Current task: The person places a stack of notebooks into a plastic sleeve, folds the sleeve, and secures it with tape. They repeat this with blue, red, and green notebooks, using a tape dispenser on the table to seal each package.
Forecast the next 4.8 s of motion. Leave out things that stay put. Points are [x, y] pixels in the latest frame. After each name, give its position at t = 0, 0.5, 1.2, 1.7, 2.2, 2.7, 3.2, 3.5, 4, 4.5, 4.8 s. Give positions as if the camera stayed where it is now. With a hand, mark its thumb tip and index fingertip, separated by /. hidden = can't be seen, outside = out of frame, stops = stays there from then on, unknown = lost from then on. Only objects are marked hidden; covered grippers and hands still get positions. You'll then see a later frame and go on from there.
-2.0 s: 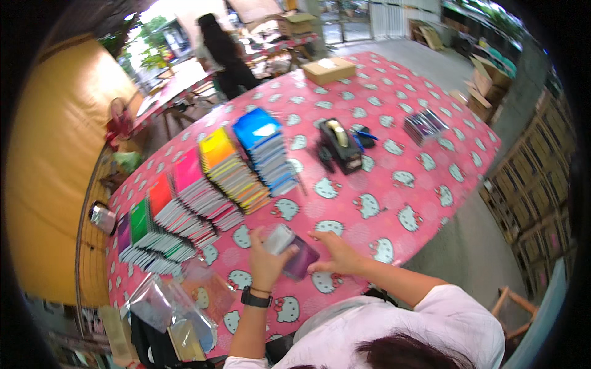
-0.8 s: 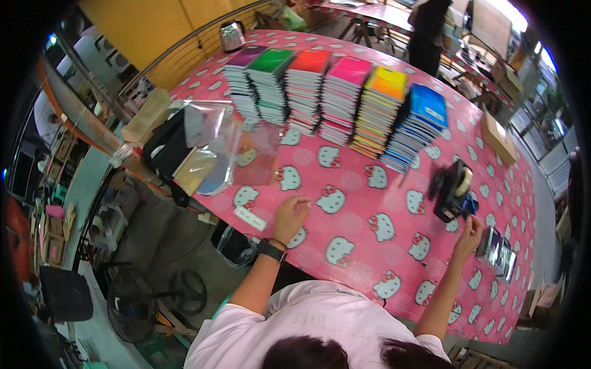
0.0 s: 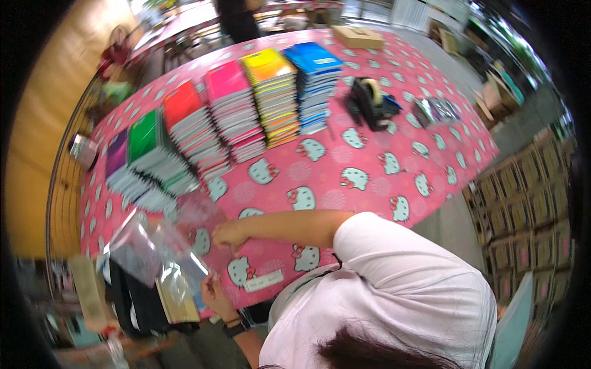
clear plastic wrapping sheet: [180, 263] [182, 252] [177, 253] [226, 237] [328, 159] [281, 196] [307, 219] [303, 219] [322, 219] stops
purple spiral notebook: [116, 153] [116, 153] [116, 153] [116, 153] [116, 153] [116, 153] [116, 153] [116, 153] [116, 153] [119, 161] [166, 247]
left hand: [215, 277]/[213, 273] [195, 273]/[167, 270] [182, 282]/[172, 280] [172, 283]/[174, 283] [245, 244]/[224, 232] [268, 226]/[254, 211] [266, 237]/[247, 220] [289, 239]/[275, 221] [252, 253]/[242, 242] [198, 268]/[182, 262] [167, 249]/[151, 236]
right hand: [236, 255]/[228, 246] [231, 254]/[224, 246] [199, 277]/[200, 274] [219, 210]/[217, 212] [359, 122]/[347, 121] [269, 247]/[265, 236] [329, 201]/[319, 181] [311, 205]/[298, 191] [123, 177]/[113, 170] [106, 158]/[102, 153] [127, 219]/[119, 211]

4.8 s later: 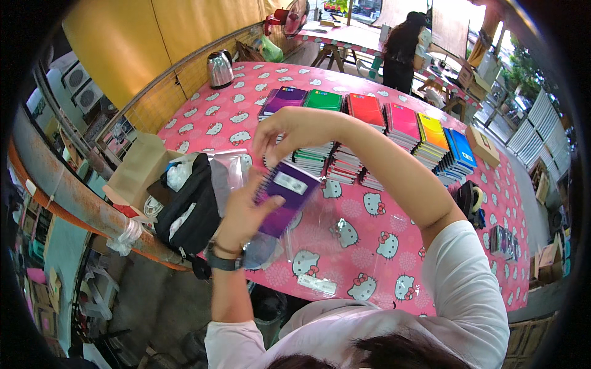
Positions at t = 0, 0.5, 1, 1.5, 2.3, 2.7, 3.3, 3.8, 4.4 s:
purple spiral notebook: [284, 197] [367, 253] [351, 263] [354, 278] hidden hidden hidden hidden hidden
green spiral notebook: [323, 101] [328, 108] [377, 259] [366, 252] [360, 239] [362, 240] [358, 243] [362, 239] [362, 241]
red spiral notebook: [366, 110] [366, 110] [366, 110] [368, 106] [372, 257] [373, 257] [372, 262] [388, 272] [390, 270]
pink spiral notebook: [403, 120] [403, 120] [403, 120] [403, 120] [403, 120] [408, 119] [415, 216] [375, 258] [375, 260]
yellow spiral notebook: [431, 130] [431, 130] [431, 130] [431, 130] [431, 130] [431, 130] [431, 130] [431, 130] [430, 208]
left hand: [284, 200]/[273, 180] [367, 248]/[361, 245] [361, 241]/[360, 248] [361, 251]/[355, 248] [361, 255]/[359, 248] [363, 253]/[361, 246] [361, 253]/[360, 247] [370, 258]/[358, 239] [370, 256]/[359, 240]
right hand: [276, 151]/[269, 139] [315, 109]/[311, 103] [376, 236]/[371, 233] [346, 137]/[344, 123] [374, 190]/[371, 176] [383, 137]/[385, 121] [426, 188]/[420, 184] [403, 166]/[408, 154] [440, 191]/[435, 185]

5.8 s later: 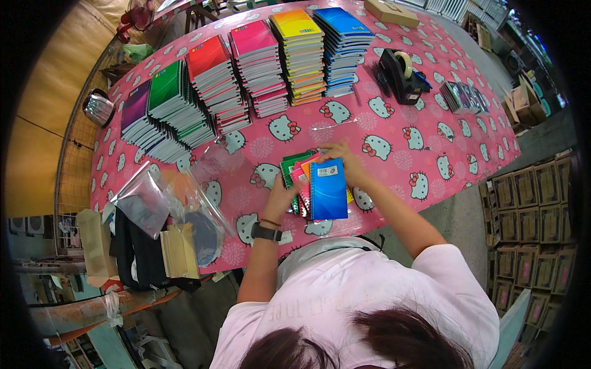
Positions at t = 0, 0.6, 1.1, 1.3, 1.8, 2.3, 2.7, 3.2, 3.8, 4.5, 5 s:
clear plastic wrapping sheet: [337, 180] [337, 180] [337, 180] [337, 180] [337, 180] [348, 176] [330, 167] [326, 163] [322, 167] [366, 152] [353, 154]
green spiral notebook: [289, 169] [307, 162] hidden hidden hidden hidden hidden hidden hidden hidden hidden
red spiral notebook: [297, 175] [326, 161] hidden hidden hidden hidden hidden hidden hidden hidden hidden
pink spiral notebook: [301, 177] [334, 163] hidden hidden hidden hidden hidden hidden hidden hidden hidden
yellow spiral notebook: [307, 170] [337, 168] hidden hidden hidden hidden hidden hidden hidden hidden hidden
blue spiral notebook: [328, 189] [336, 189] [327, 182] [322, 182] [316, 167] [320, 169] [325, 162] [326, 165] [321, 165] [362, 148] [362, 148]
left hand: [299, 177]/[291, 168] [321, 193]/[308, 158] [323, 194]/[300, 151] [320, 194]/[299, 154] [314, 168]/[301, 155] [316, 168]/[289, 163] [327, 164]/[308, 153] [330, 172]/[299, 153] [321, 174]/[296, 158] [340, 156]/[333, 145] [314, 160]/[301, 151]
right hand: [327, 166]/[321, 158] [338, 188]/[340, 151] [326, 192]/[327, 151] [323, 192]/[322, 152] [350, 169]/[352, 149] [369, 169]/[370, 164] [328, 196]/[319, 184] [332, 123]/[330, 122] [334, 162]/[333, 158] [358, 158]/[356, 134] [354, 158]/[355, 133]

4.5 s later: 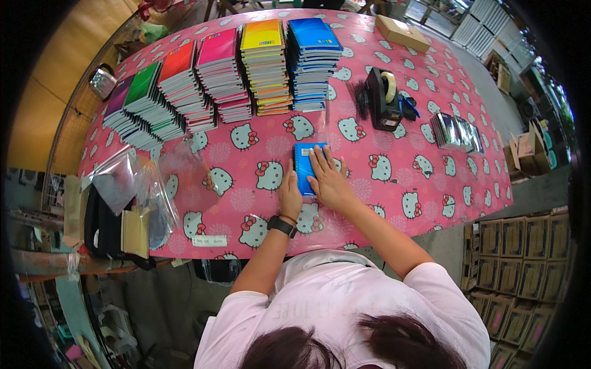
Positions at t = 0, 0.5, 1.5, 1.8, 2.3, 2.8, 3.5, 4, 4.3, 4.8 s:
left hand: [292, 172]/[290, 161] [269, 172]/[259, 161] [299, 172]/[298, 154] [302, 170]/[306, 148] [307, 175]/[305, 149] [317, 182]/[315, 152] [317, 182]/[315, 153] [318, 180]/[317, 147] [301, 168]/[290, 142] [314, 185]/[302, 151]
right hand: [310, 178]/[313, 153] [307, 177]/[313, 151] [312, 164]/[315, 165] [324, 197]/[309, 173] [304, 195]/[311, 152] [310, 195]/[326, 143] [396, 126]/[403, 123] [311, 166]/[327, 155] [340, 189]/[345, 176] [320, 186]/[329, 152]

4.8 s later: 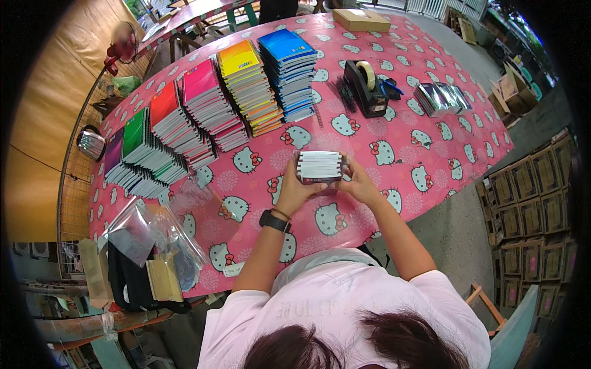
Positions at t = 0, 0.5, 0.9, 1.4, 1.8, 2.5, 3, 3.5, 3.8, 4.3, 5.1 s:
clear plastic wrapping sheet: [320, 169] [320, 178] [323, 178] [322, 174] [322, 178] [323, 179] stops
blue spiral notebook: [320, 166] [321, 178] [322, 178] [322, 177] [322, 180] stops
left hand: [327, 188]/[307, 159] [334, 201]/[302, 167] [315, 213]/[306, 183] [312, 205]/[311, 172] [294, 211]/[297, 186] [302, 218]/[302, 182] [315, 222]/[324, 187] [319, 218]/[327, 186] [320, 216]/[327, 184] [319, 218]/[327, 186] [326, 202]/[300, 155]
right hand: [333, 187]/[332, 153] [333, 199]/[334, 154] [369, 193]/[344, 178] [361, 200]/[329, 185] [360, 204]/[329, 192] [371, 193]/[345, 177] [362, 202]/[330, 196] [364, 105]/[362, 107] [376, 94]/[378, 98] [337, 136]/[340, 142] [344, 184]/[338, 169]

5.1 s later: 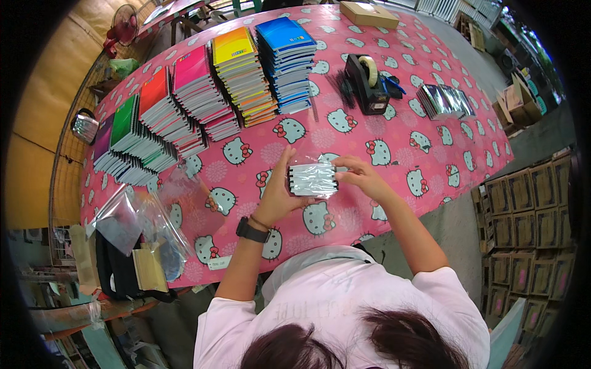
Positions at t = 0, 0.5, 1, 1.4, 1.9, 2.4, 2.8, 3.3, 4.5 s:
left hand: [316, 200]/[292, 148] [307, 196]/[310, 166] [305, 176]/[306, 172] [304, 194]/[297, 172] [310, 211]/[307, 183] [308, 213]/[306, 182] [305, 220]/[309, 180] [303, 207]/[314, 172] [318, 190]/[309, 163]
right hand: [336, 181]/[332, 165] [329, 188]/[326, 165] [309, 185]/[321, 173] [310, 172]/[317, 174] [378, 94]/[382, 95] [363, 117]/[362, 120] [302, 173]/[322, 168] [332, 180]/[339, 179] [327, 187]/[319, 154]

